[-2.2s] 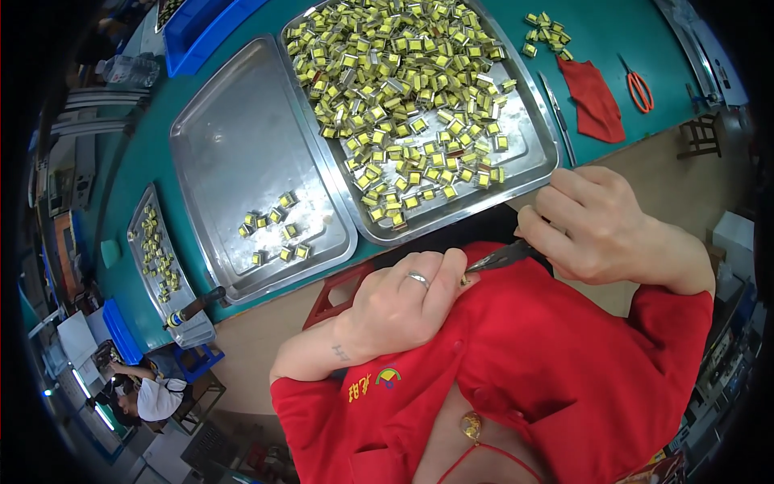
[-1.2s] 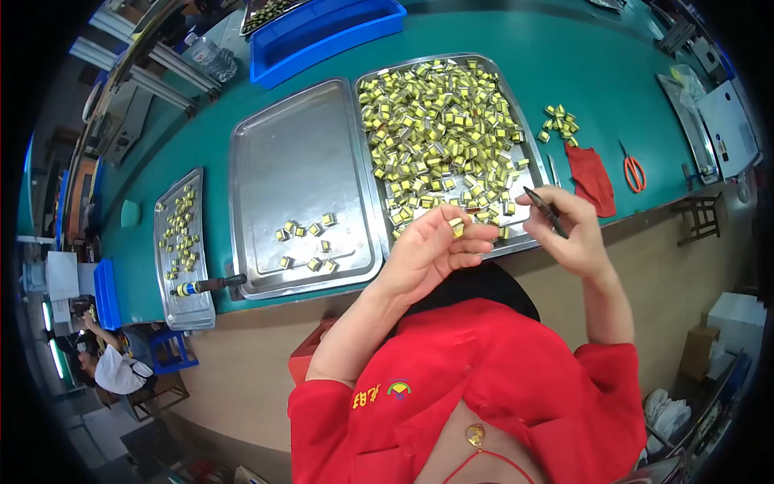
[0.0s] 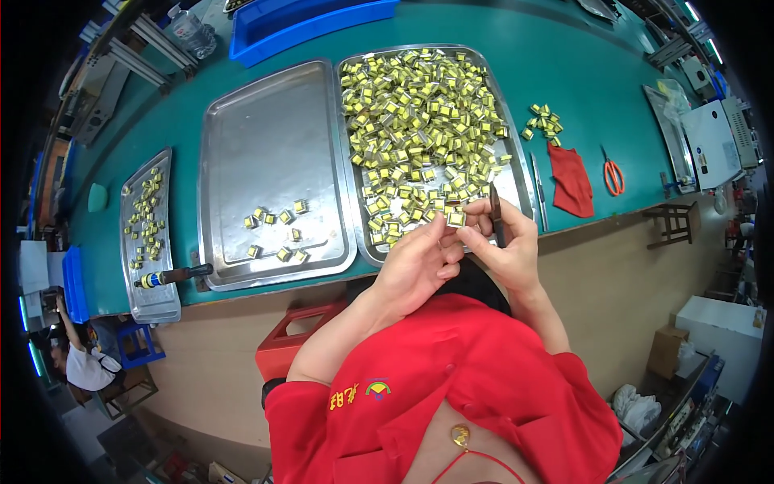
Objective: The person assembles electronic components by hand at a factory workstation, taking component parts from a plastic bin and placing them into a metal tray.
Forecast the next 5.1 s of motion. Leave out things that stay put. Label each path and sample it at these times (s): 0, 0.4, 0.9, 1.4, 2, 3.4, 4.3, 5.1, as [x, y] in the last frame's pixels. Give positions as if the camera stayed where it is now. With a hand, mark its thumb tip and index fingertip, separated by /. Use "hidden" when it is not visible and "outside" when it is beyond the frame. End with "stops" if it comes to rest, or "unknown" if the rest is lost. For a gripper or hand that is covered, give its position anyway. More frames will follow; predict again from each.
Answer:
black-handled pliers: [496, 215] [498, 214] [498, 212] [580, 115] [582, 176] [583, 184] stops
metal tweezers: [538, 191] [538, 191] [538, 191] [538, 191] [538, 191] [506, 228] [503, 233] [511, 227]
small yellow transformer: [456, 218] [459, 219] [459, 213] [518, 158] [566, 112] stops
left hand: [433, 213]/[461, 222] [438, 215]/[463, 227] [443, 216]/[469, 224] [371, 246]/[381, 232] [418, 249]/[426, 237] [458, 231]/[457, 211] [450, 228]/[457, 209] [452, 234]/[460, 209]
right hand: [461, 234]/[466, 210] [462, 231]/[468, 213] [467, 224]/[472, 210] [565, 118]/[567, 116] [570, 176]/[584, 174] [472, 240]/[475, 210] [469, 241]/[473, 212] [477, 236]/[481, 219]

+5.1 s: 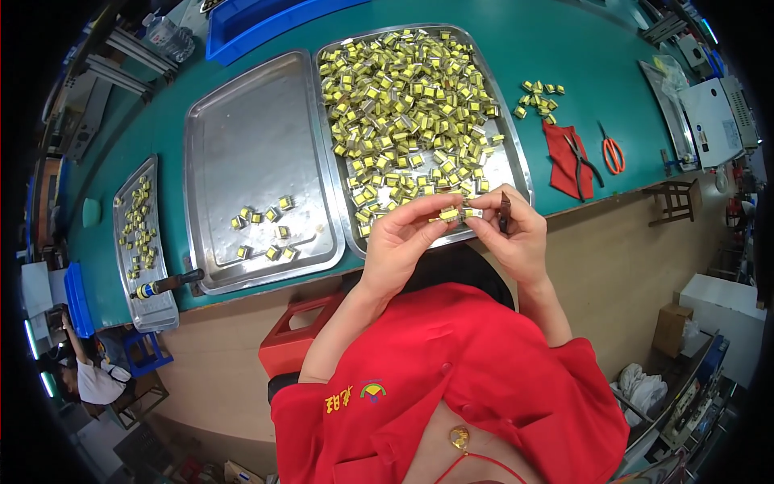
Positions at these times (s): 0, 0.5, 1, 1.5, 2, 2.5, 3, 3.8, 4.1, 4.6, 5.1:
metal tweezers: [504, 213] [514, 195] [488, 219] [477, 227] [474, 227] [465, 227] [466, 223] [501, 236] [518, 234] [482, 181] [450, 277]
small yellow transformer: [449, 215] [448, 215] [448, 214] [451, 221] [445, 217] [437, 220] [444, 227] [434, 249] [437, 267] [410, 275] [419, 276]
left hand: [442, 224]/[449, 196] [445, 227]/[451, 197] [440, 226]/[450, 200] [441, 233]/[454, 206] [434, 226]/[445, 199] [421, 214]/[440, 201] [426, 217]/[446, 207] [413, 243]/[436, 240] [419, 265]/[437, 257] [390, 279]/[408, 258] [401, 280]/[419, 259]
right hand: [469, 224]/[472, 205] [499, 200]/[490, 192] [457, 229]/[485, 219] [452, 231]/[486, 229] [458, 233]/[487, 228] [449, 237]/[484, 226] [447, 240]/[487, 231] [473, 254]/[473, 241] [494, 245]/[494, 240] [475, 191]/[483, 183] [457, 285]/[452, 267]

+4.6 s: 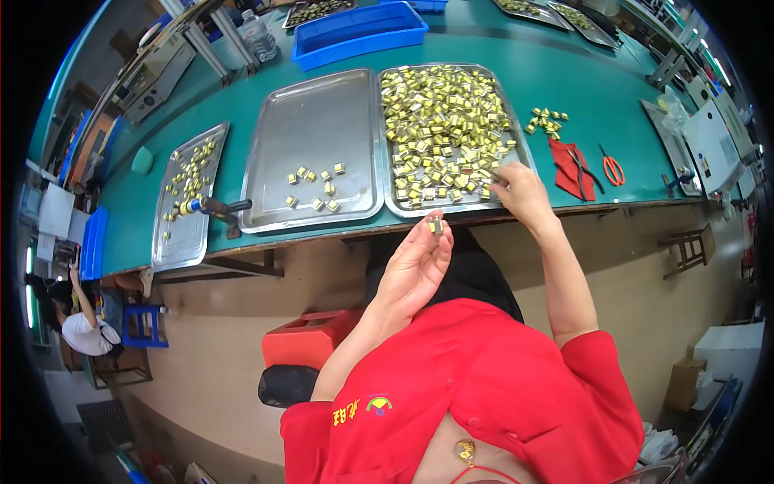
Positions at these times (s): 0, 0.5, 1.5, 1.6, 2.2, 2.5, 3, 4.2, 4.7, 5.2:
metal tweezers: [498, 180] [468, 225] [478, 200] [477, 196] [467, 186] [465, 190] [468, 193] [469, 193] [509, 190] [502, 190]
small yellow transformer: [435, 226] [442, 228] [453, 207] [454, 203] [452, 185] [450, 187] [453, 191] [442, 191] [446, 191] hidden
small yellow transformer: [485, 192] [485, 192] [485, 192] [485, 192] [485, 192] [485, 192] [485, 192] [485, 192] [501, 184] [480, 189]
left hand: [418, 226]/[435, 214] [427, 227]/[444, 215] [438, 204]/[450, 197] [439, 201]/[450, 193] [440, 186]/[450, 178] [438, 190]/[448, 181] [440, 190]/[451, 182] [451, 204]/[439, 182] [451, 203]/[436, 175] [458, 189]/[463, 179]
right hand: [493, 187]/[499, 181] [474, 230]/[471, 208] [473, 205]/[481, 198] [469, 203]/[480, 197] [456, 189]/[479, 190] [453, 191]/[478, 195] [461, 193]/[481, 193] [487, 193]/[478, 179] [508, 193]/[509, 177] [482, 197]/[488, 174]

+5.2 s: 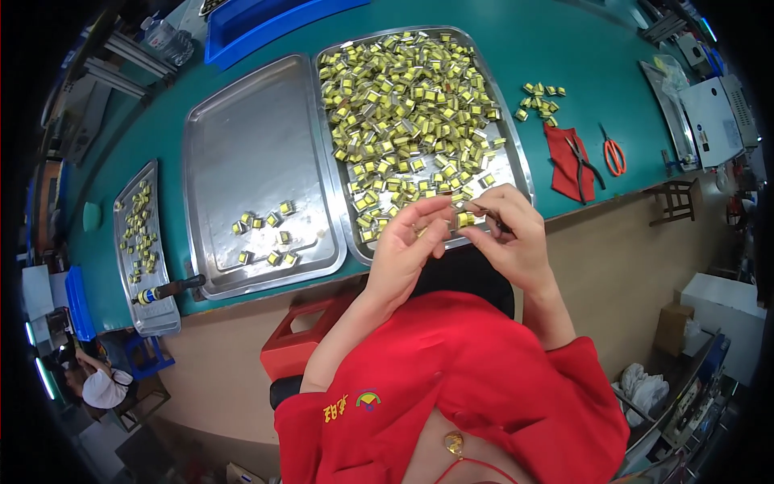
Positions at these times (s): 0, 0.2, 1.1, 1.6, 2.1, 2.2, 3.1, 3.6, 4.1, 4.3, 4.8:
metal tweezers: [493, 223] [491, 223] [485, 230] [481, 222] [508, 185] [504, 187] [449, 227] [444, 233] [438, 234] stops
small yellow transformer: hidden hidden [416, 240] [425, 253] [412, 240] [414, 239] [411, 243] [409, 246] hidden hidden hidden
small yellow transformer: [464, 219] [446, 224] [443, 217] [439, 224] [433, 224] [436, 224] [419, 224] [415, 230] stops
left hand: [438, 224]/[443, 203] [433, 226]/[445, 207] [434, 227]/[436, 205] [422, 222]/[443, 213] [436, 236]/[437, 202] [436, 235]/[439, 201] [400, 220]/[421, 205] [398, 220]/[426, 216] [396, 224]/[420, 221] stops
right hand: [468, 229]/[475, 203] [458, 235]/[461, 207] [452, 232]/[456, 210] [448, 236]/[449, 207] [498, 195]/[501, 174] [496, 194]/[499, 174] [427, 242]/[467, 226] [422, 250]/[467, 234] [418, 246]/[455, 236] stops

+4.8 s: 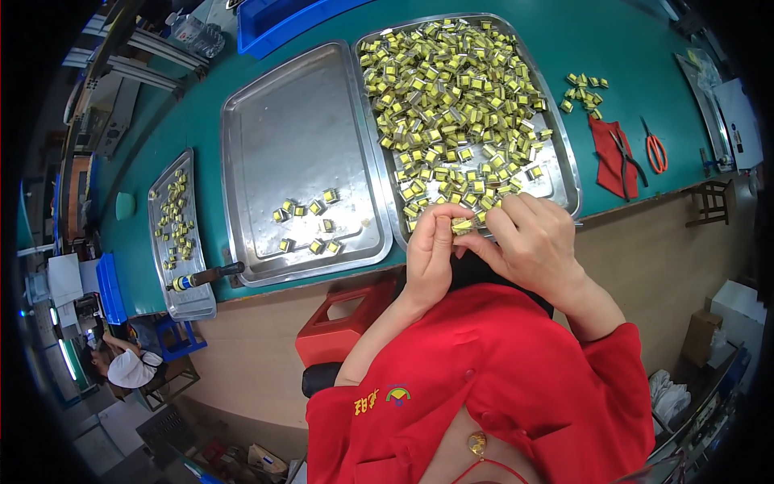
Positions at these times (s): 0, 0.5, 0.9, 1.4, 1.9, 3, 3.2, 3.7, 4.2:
metal tweezers: [485, 229] [483, 230] [482, 231] [491, 225] [489, 226] [557, 183] [549, 175] [559, 192] [532, 202]
small yellow transformer: [462, 226] [460, 228] [460, 228] [453, 213] [460, 219] [450, 213] [447, 217] [468, 214] hidden
small yellow transformer: [535, 173] [535, 173] [535, 173] [535, 173] [535, 173] [535, 173] [535, 173] [524, 195] [478, 210]
left hand: [441, 218]/[466, 214] [441, 219]/[465, 215] [440, 218]/[464, 215] [436, 212]/[456, 195] [444, 219]/[461, 201] [436, 212]/[451, 193] [423, 199]/[446, 200] [487, 218]/[492, 192] [471, 220]/[469, 198]

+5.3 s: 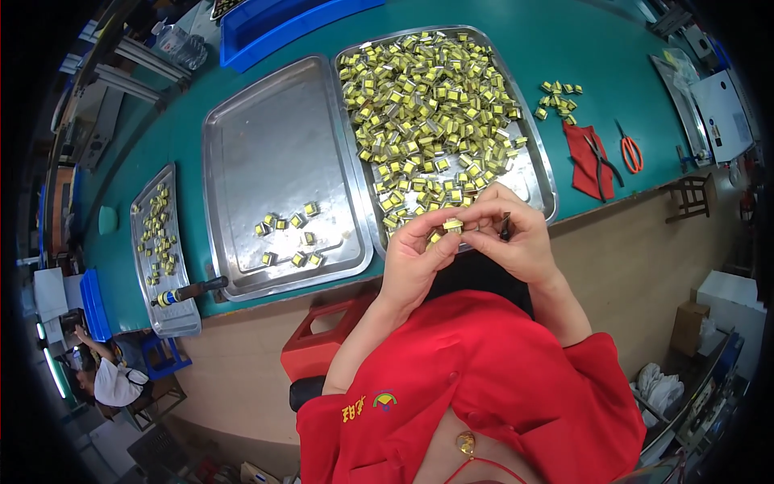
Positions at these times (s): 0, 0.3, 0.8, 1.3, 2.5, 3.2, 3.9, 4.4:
metal tweezers: [505, 226] [516, 205] [509, 211] [531, 197] [509, 212] [513, 225] [517, 216] [515, 224]
small yellow transformer: [434, 238] [428, 234] [433, 226] [437, 218] [434, 221] [437, 228] [443, 234] [445, 233]
small yellow transformer: [453, 226] [447, 224] [436, 212] hidden hidden hidden hidden hidden
small yellow transformer: hidden [492, 217] [497, 216] [496, 208] [458, 213] [461, 220] [463, 227] [466, 230]
left hand: [450, 235]/[455, 209] [453, 236]/[452, 205] [434, 220]/[442, 195] [450, 225]/[452, 198] [444, 219]/[451, 200] [457, 236]/[452, 208] [460, 241]/[459, 217] [461, 240]/[464, 217]
right hand: [467, 236]/[464, 213] [502, 213]/[504, 190] [499, 221]/[502, 195] [501, 201]/[497, 184] [472, 221]/[471, 197] [477, 227]/[473, 206] [480, 234]/[477, 210] [479, 234]/[478, 222]

